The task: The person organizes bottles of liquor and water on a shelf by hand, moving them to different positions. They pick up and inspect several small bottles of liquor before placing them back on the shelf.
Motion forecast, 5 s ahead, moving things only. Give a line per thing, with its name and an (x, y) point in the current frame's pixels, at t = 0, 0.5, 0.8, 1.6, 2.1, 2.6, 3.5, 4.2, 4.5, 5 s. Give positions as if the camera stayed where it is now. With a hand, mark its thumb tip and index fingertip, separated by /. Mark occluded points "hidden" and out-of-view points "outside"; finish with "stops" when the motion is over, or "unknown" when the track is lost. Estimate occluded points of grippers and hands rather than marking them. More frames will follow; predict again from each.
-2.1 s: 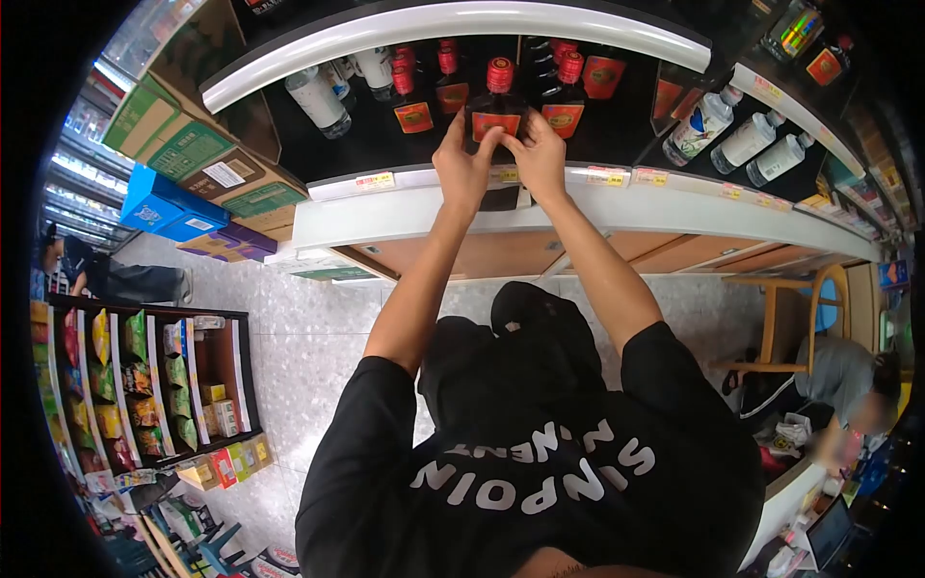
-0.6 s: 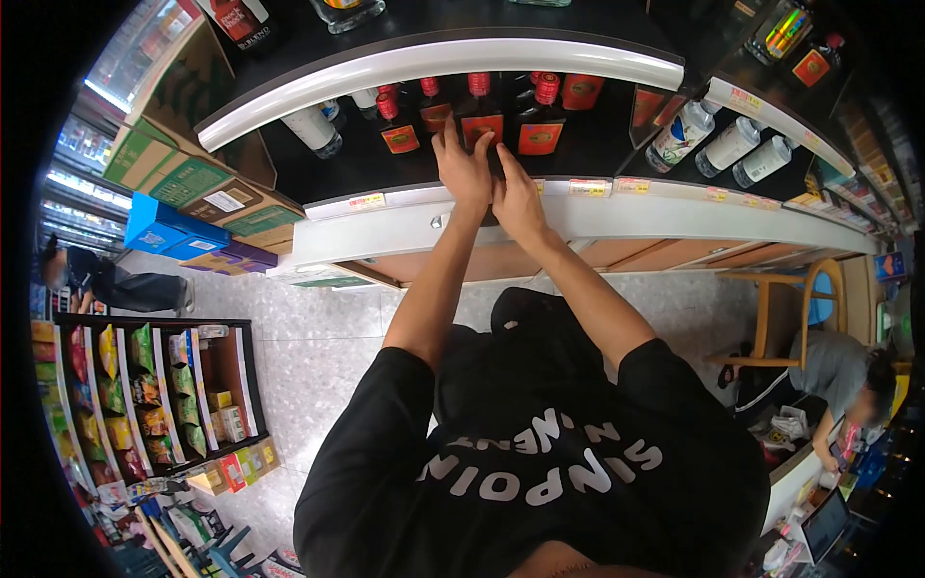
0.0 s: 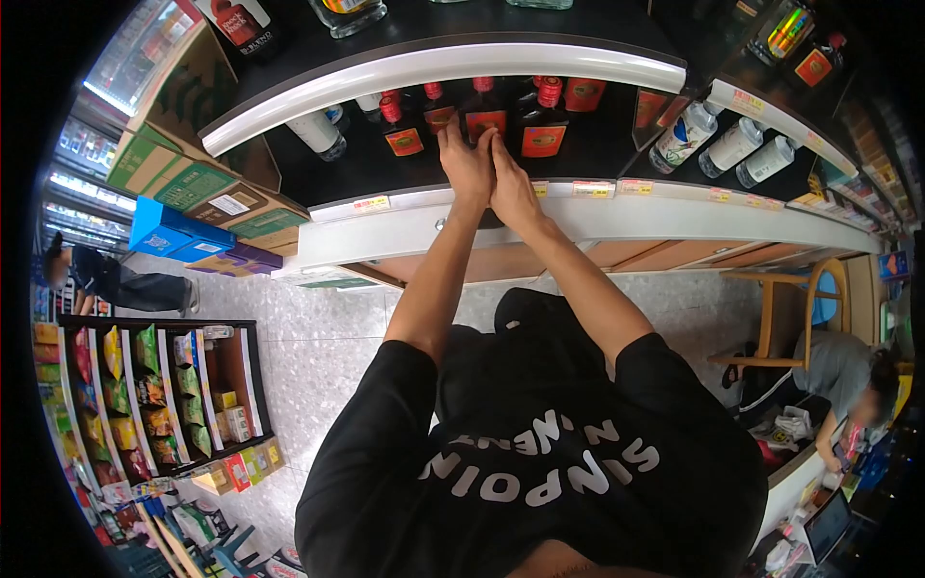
small dark liquor bottle with red cap and orange label: (815, 65) (815, 65) (815, 65) (815, 65) (815, 65) (816, 62) (858, 183) (470, 140) (466, 135) (473, 130)
left hand: (493, 130)/(456, 113) (493, 126)/(455, 110) (491, 122)/(454, 108) (471, 204)/(475, 206) (763, 160)/(759, 165) (829, 81)/(812, 56) (865, 194)/(868, 113) (474, 151)/(442, 124) (472, 143)/(443, 121) (478, 138)/(442, 117)
right hand: (487, 175)/(499, 131) (485, 170)/(497, 126) (486, 168)/(496, 125) (561, 232)/(565, 204) (821, 95)/(819, 95) (810, 72)/(810, 65) (834, 165)/(846, 142) (480, 157)/(490, 136) (473, 151)/(487, 127) (486, 163)/(503, 135)

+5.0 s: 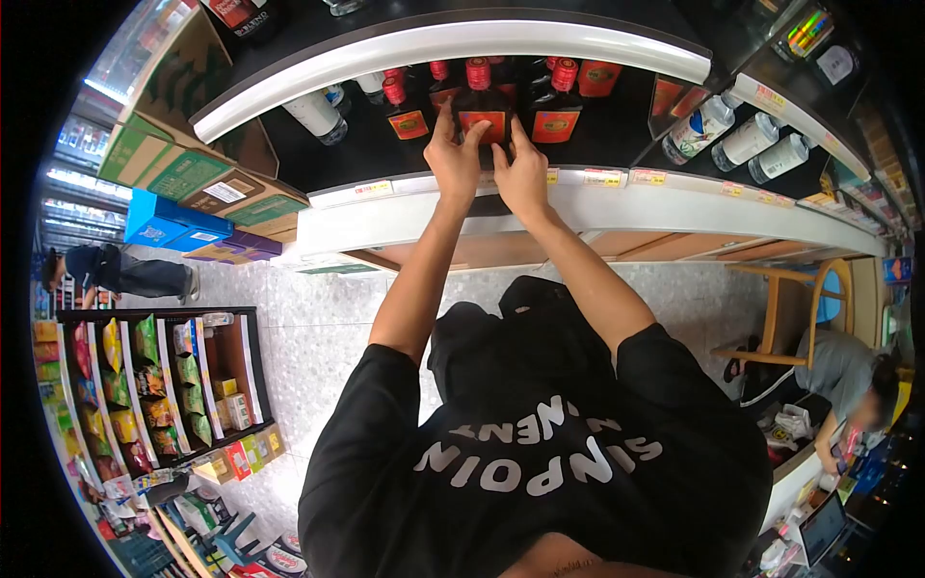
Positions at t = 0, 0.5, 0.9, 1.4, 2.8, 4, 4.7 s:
clear bottle with colorful patterned label: (699, 127) (699, 127) (699, 127) (699, 127) (705, 125) (385, 155) (336, 112)
left hand: (487, 122)/(450, 99) (501, 117)/(464, 93) (501, 120)/(460, 97) (513, 154)/(511, 137) (728, 140)/(709, 109) (400, 176)/(343, 146) (354, 120)/(326, 117)
right hand: (495, 147)/(513, 119) (501, 159)/(515, 128) (504, 161)/(516, 133) (536, 161)/(540, 149) (708, 137)/(713, 123) (386, 178)/(397, 126) (345, 130)/(356, 103)

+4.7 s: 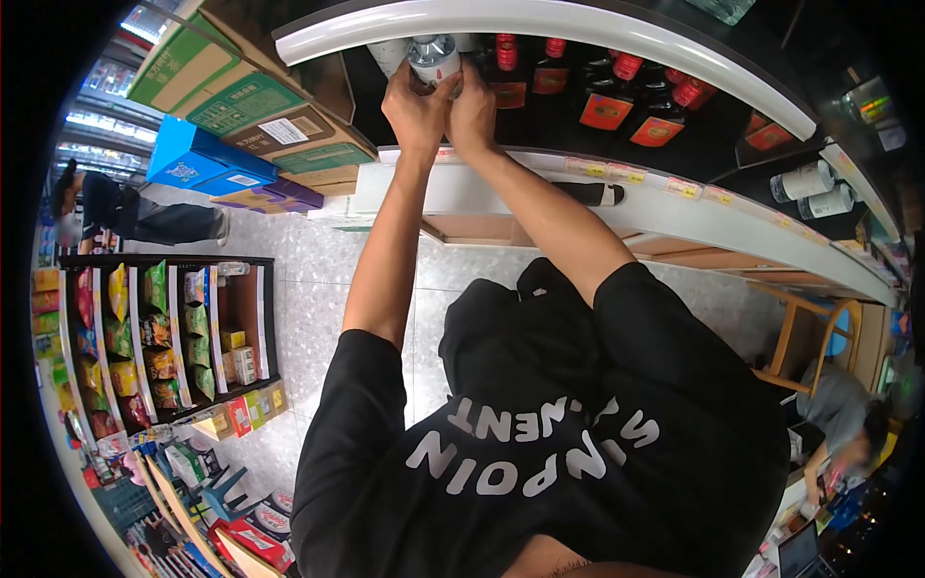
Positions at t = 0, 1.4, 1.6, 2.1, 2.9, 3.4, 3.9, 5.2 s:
clear bottle with colorful patterned label: (434, 64) (460, 63) stops
clear bottle with white label and pale cap: (804, 182) (804, 182) (804, 182) (805, 185) (816, 232) (602, 160) (409, 83) (386, 74)
left hand: (459, 77)/(424, 66) (453, 80)/(427, 73) (500, 168)/(502, 176) (706, 265)/(698, 265) (818, 269)/(816, 220) (632, 199)/(587, 163) (424, 105)/(392, 93) (400, 113)/(369, 103)
right hand: (443, 86)/(460, 60) (573, 177)/(579, 151) (707, 197)/(710, 188) (798, 186)/(818, 186) (796, 233)/(820, 215) (604, 196)/(626, 143) (408, 109)/(421, 71) (392, 97)/(423, 58)

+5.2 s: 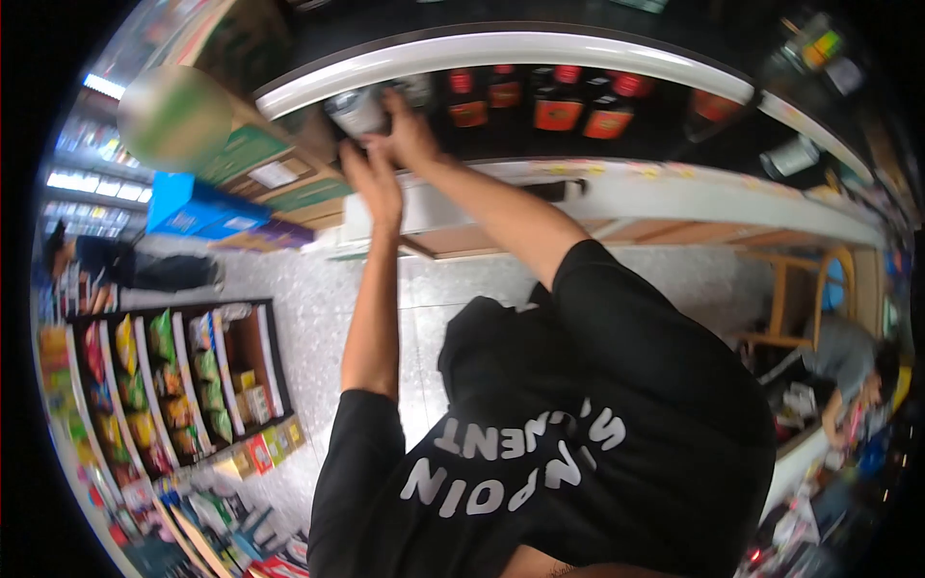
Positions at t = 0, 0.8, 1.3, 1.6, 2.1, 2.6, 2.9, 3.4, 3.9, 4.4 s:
clear bottle with white label and pale cap: (789, 158) (789, 158) (789, 157) (790, 170) (717, 194) (445, 137) (406, 112) (399, 104) stops
left hand: (374, 145)/(346, 139) (678, 235)/(673, 227) (750, 224)/(744, 221) (747, 210)/(740, 189) (727, 224)/(707, 170) (454, 159)/(421, 146) (408, 129)/(386, 125) (401, 130)/(385, 124) (390, 132)/(387, 122) (388, 136)/(393, 128)
right hand: (365, 132)/(388, 92) (784, 186)/(796, 196) (787, 152)/(797, 154) (784, 172)/(802, 161) (693, 207)/(720, 169) (436, 164)/(460, 116) (398, 139)/(418, 102) (398, 132)/(414, 99) (389, 124)/(411, 91) (394, 126)/(425, 83)

